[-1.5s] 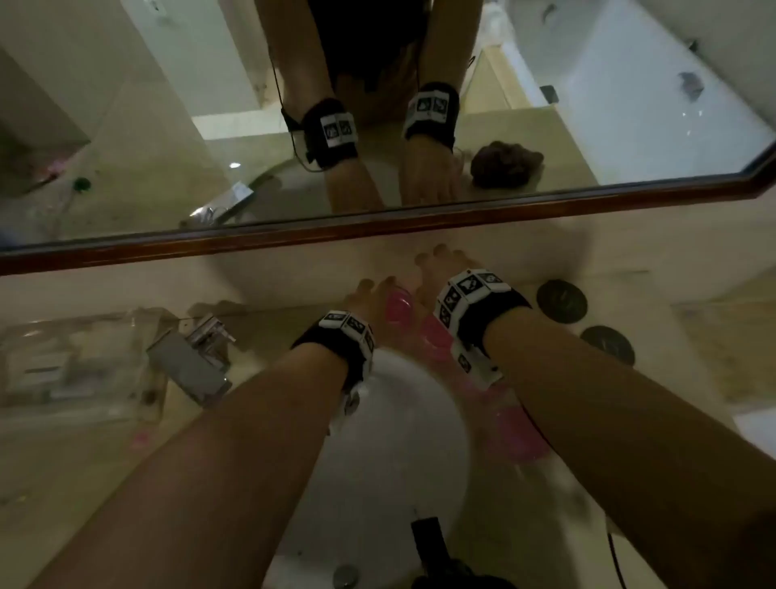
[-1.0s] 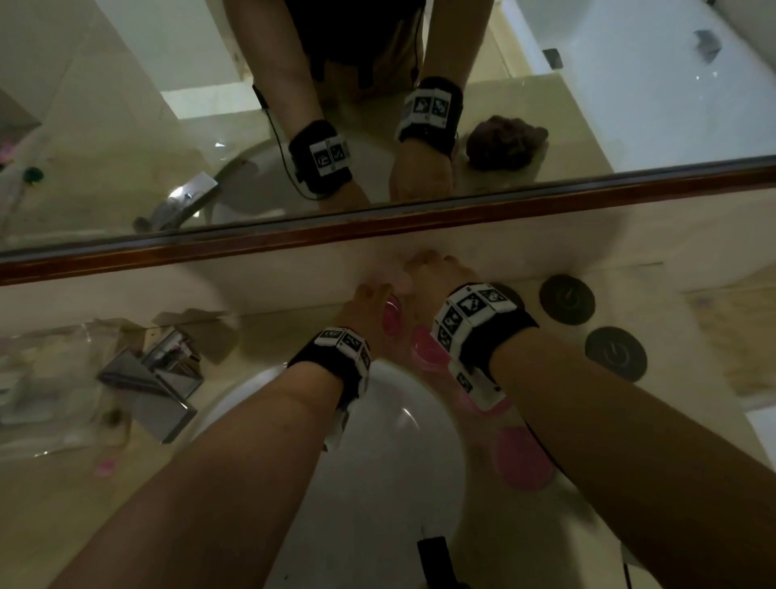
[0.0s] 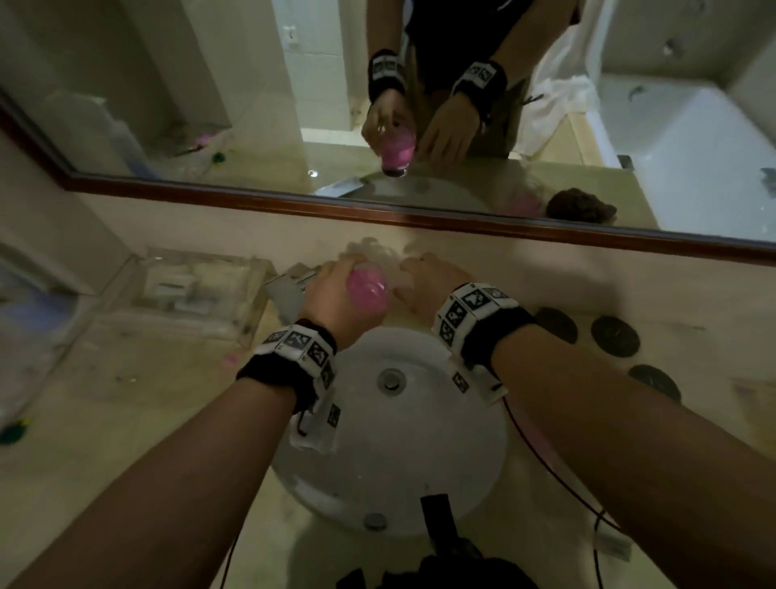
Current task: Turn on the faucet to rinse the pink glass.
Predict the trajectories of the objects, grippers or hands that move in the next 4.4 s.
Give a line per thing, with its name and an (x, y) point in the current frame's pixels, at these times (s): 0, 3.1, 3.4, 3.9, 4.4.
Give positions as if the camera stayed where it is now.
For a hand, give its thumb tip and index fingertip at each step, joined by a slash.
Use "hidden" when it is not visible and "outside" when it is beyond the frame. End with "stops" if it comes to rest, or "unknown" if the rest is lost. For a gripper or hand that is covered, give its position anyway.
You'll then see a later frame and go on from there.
small clear drinking glass: (367, 289) (316, 361) (316, 362) (320, 359) (313, 352)
left hand: (387, 311)/(362, 266) (325, 376)/(314, 352) (324, 378)/(309, 355) (328, 376)/(318, 355) (337, 365)/(324, 370)
right hand: (392, 286)/(395, 265) (341, 284)/(343, 286) (338, 283)/(340, 288) (339, 285)/(342, 291) (339, 347)/(350, 350)

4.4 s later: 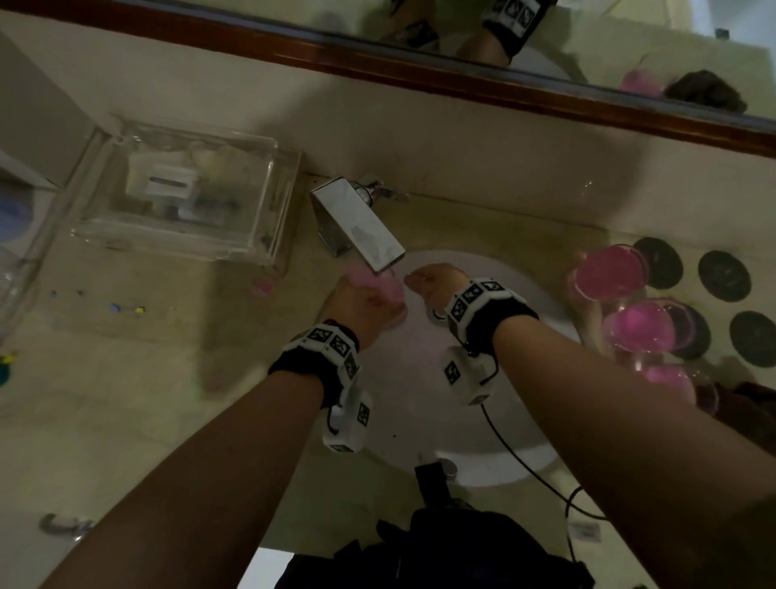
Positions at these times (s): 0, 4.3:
small clear drinking glass: (377, 287) (410, 300)
left hand: (408, 304)/(394, 311) (419, 313)/(419, 310)
right hand: (404, 278)/(411, 280) (408, 302)/(417, 299)

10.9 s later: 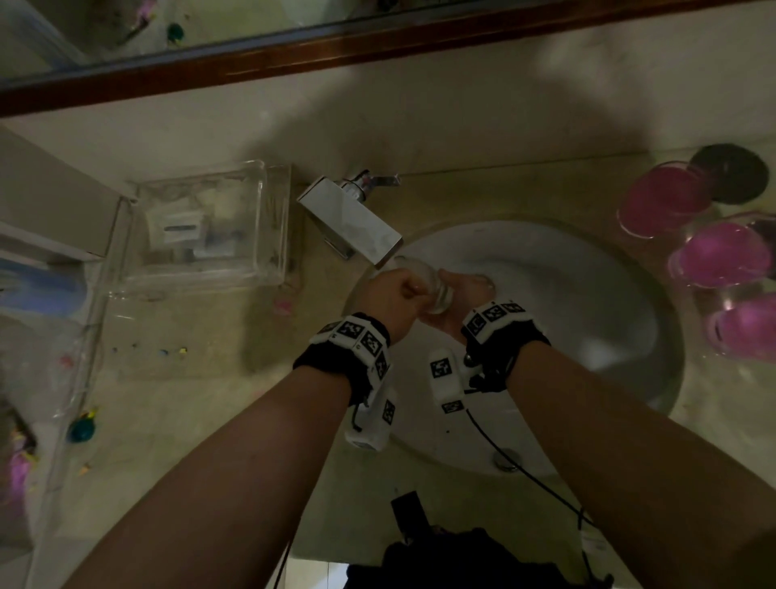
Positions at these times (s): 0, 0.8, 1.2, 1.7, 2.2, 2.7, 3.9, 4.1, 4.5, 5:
left hand: (428, 296)/(426, 296) (428, 295)/(427, 294) (435, 292)/(433, 285) (431, 301)/(433, 296) (438, 303)/(438, 303) (437, 306)/(435, 299) (432, 298)/(433, 290) (431, 296)/(428, 290) (435, 294)/(434, 287) (437, 299)/(444, 291)
right hand: (431, 279)/(415, 282) (437, 283)/(420, 283) (448, 270)/(424, 278) unknown

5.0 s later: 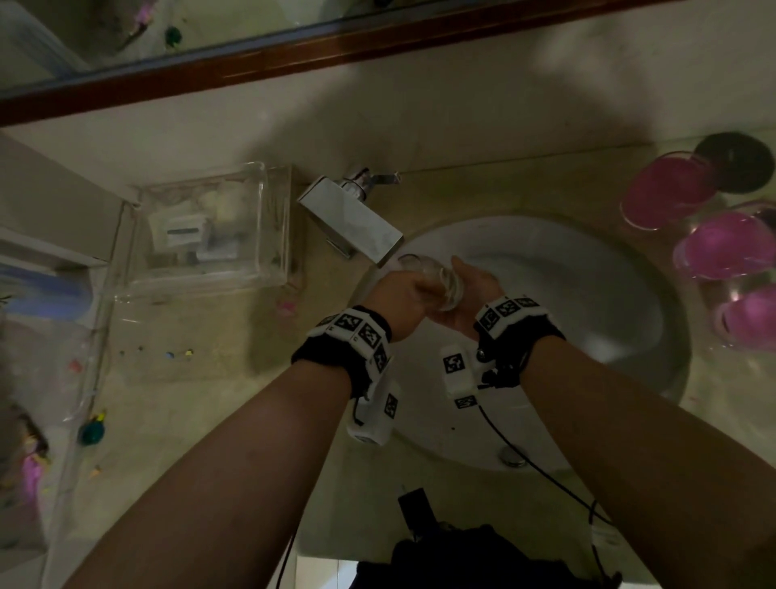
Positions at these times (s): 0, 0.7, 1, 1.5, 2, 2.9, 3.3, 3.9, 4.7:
left hand: (439, 296)/(446, 288) (442, 297)/(443, 295) (440, 294)/(434, 298) (442, 288)/(441, 285) (443, 295)/(443, 293) (445, 292)/(447, 290) (441, 293)/(440, 291) (447, 295)/(442, 286) (436, 281)/(423, 304)
right hand: (452, 261)/(426, 275) (448, 259)/(433, 268) (437, 283)/(432, 277) (449, 259)/(429, 269) (453, 258)/(433, 278) (432, 251)/(434, 280) (450, 265)/(431, 274) (457, 262)/(442, 274) (442, 262)/(433, 284)

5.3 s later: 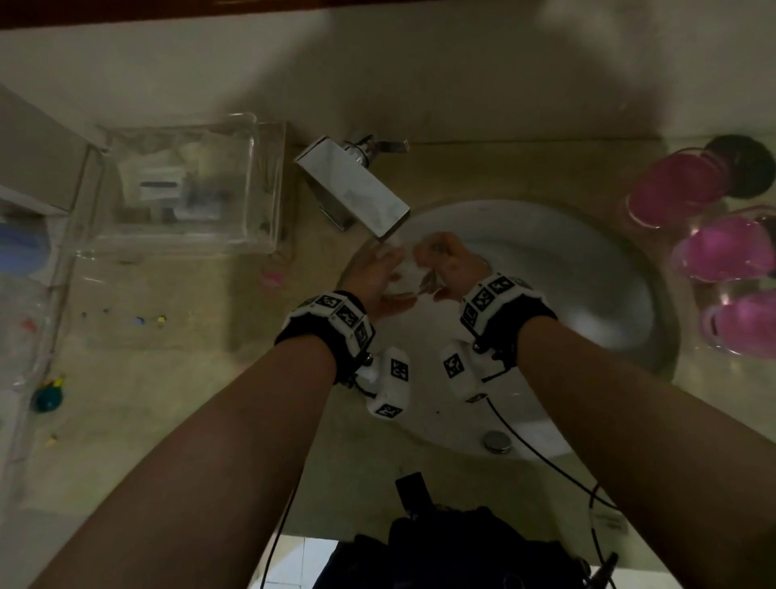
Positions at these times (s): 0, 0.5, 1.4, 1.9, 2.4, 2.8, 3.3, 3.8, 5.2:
right hand: (414, 245)/(420, 245) (410, 260)/(407, 245) (413, 237)/(409, 260) (412, 219)/(411, 271) (416, 216)/(407, 268) (417, 232)/(417, 258) (420, 234)/(418, 260) (419, 232)/(418, 261) (415, 226)/(412, 253)

